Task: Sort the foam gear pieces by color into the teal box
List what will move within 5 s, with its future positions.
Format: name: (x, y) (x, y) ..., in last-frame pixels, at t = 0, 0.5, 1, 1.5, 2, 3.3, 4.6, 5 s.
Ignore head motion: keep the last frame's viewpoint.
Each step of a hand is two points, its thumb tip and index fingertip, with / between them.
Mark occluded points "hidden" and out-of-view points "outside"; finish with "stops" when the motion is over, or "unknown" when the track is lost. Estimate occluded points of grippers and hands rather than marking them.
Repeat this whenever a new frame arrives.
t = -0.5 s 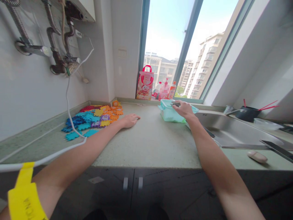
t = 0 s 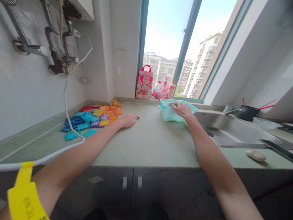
left hand: (136, 120)/(139, 119) (136, 121)/(139, 119) (133, 114)/(134, 114) (109, 114)/(107, 111) (103, 114)/(104, 112) (105, 113)/(108, 113) (112, 119)/(111, 118) (115, 126)/(119, 120)
right hand: (172, 106)/(172, 106) (170, 105)/(171, 107) (146, 122)/(143, 117) (147, 121)/(144, 118) (153, 118)/(150, 116) (153, 120)/(150, 118) stops

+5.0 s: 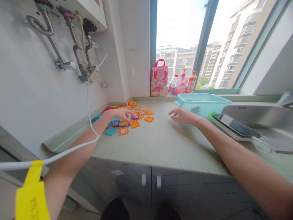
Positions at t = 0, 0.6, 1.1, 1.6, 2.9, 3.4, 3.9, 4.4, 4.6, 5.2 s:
orange foam gear with white insert: (123, 131) (123, 131) (123, 131) (148, 128) stops
left hand: (131, 124)/(135, 118) (125, 119)/(125, 115) (128, 129)/(138, 116) (142, 113)/(139, 108) (142, 104)/(134, 103) (149, 109)/(142, 106) (159, 114)/(156, 114) (143, 119)/(146, 118) (142, 121)/(145, 119) (140, 128)/(146, 119)
right hand: (172, 117)/(168, 116) (173, 118)/(169, 117) (173, 119)/(169, 117) (173, 119)/(169, 118) (173, 118)/(170, 116) (172, 119)/(169, 118) (165, 117)/(164, 113) (167, 121)/(165, 119) (167, 123)/(165, 121) (163, 124)/(158, 119)

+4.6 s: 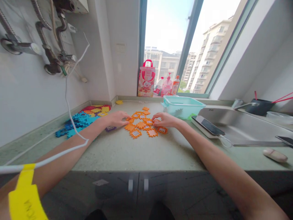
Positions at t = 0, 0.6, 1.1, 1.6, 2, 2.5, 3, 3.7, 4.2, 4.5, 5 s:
stack of orange foam gear pieces: hidden hidden (131, 121) (139, 124) (137, 124) (136, 132) (136, 128) (143, 124) (138, 124) stops
left hand: (129, 123)/(132, 120) (127, 131)/(134, 121) (129, 126)/(130, 120) (139, 129)/(139, 122) (140, 129)/(138, 124) (135, 141)/(140, 130) (136, 136)/(137, 127) (148, 130)/(141, 126) (138, 130)/(137, 126) (138, 130)/(138, 126) (128, 120)/(129, 112)
right hand: (154, 125)/(152, 122) (151, 125)/(145, 120) (152, 120)/(149, 115) (156, 125)/(158, 122) (155, 126)/(156, 121) (154, 131)/(152, 126) (155, 137)/(153, 130) (151, 122)/(149, 118) (150, 124)/(149, 120) (149, 120)/(148, 115) (141, 128)/(138, 122)

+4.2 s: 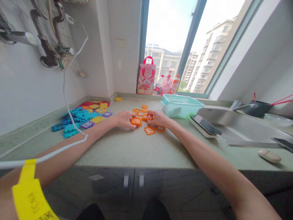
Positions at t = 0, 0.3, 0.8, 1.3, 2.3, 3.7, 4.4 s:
stack of orange foam gear pieces: (136, 122) (136, 122) (136, 122) (135, 123) (182, 97) hidden hidden
bunch of orange foam gear pieces: hidden hidden hidden hidden hidden (154, 111) (146, 125)
left hand: (136, 127)/(134, 123) (136, 127)/(136, 123) (125, 117)/(127, 109) (130, 115)/(131, 110) (127, 113)/(127, 110) (148, 114)/(148, 109) (141, 115)/(142, 115)
right hand: (148, 122)/(147, 118) (147, 117)/(146, 113) (138, 125)/(135, 119) (134, 126)/(128, 120) (179, 99)/(181, 94) (152, 113)/(151, 107) (146, 120)/(146, 117)

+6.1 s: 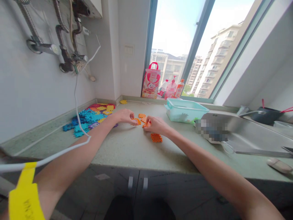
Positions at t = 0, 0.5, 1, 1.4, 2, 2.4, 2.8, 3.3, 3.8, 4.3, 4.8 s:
orange foam gear with white insert: (166, 132) (166, 132) (166, 132) (166, 132) (166, 132) (166, 132) (166, 132) (166, 132) (166, 132) (170, 140) hidden
bunch of orange foam gear pieces: (146, 125) (147, 117) (149, 122) (151, 122) (152, 117) (148, 121) (147, 123) (162, 122) (163, 128) (157, 133) (155, 134)
left hand: (137, 125)/(133, 121) (137, 125)/(134, 122) (139, 116)/(135, 114) (144, 114)/(138, 114) (148, 125)/(143, 121) (149, 130)/(146, 124) (141, 126)/(144, 116) (140, 119)/(143, 115) stops
right hand: (144, 128)/(146, 124) (146, 117)/(147, 114) (150, 125)/(148, 121) (152, 126)/(150, 122) (151, 121)/(150, 116) (150, 125)/(148, 120) (147, 128)/(146, 120) (162, 126)/(162, 120) (165, 135)/(162, 128) (160, 141)/(155, 133) (158, 144)/(152, 134)

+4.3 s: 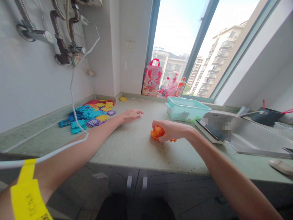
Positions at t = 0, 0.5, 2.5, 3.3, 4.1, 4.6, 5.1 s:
left hand: (141, 116)/(143, 115) (141, 116)/(143, 115) (140, 117)/(142, 118) (141, 118)/(142, 118) (135, 107)/(131, 104) (134, 100)/(128, 97) (135, 101)/(129, 100)
right hand: (161, 140)/(156, 131) (158, 142)/(153, 132) (219, 31)/(218, 40) (154, 120)/(158, 124) (155, 121)/(157, 123) stops

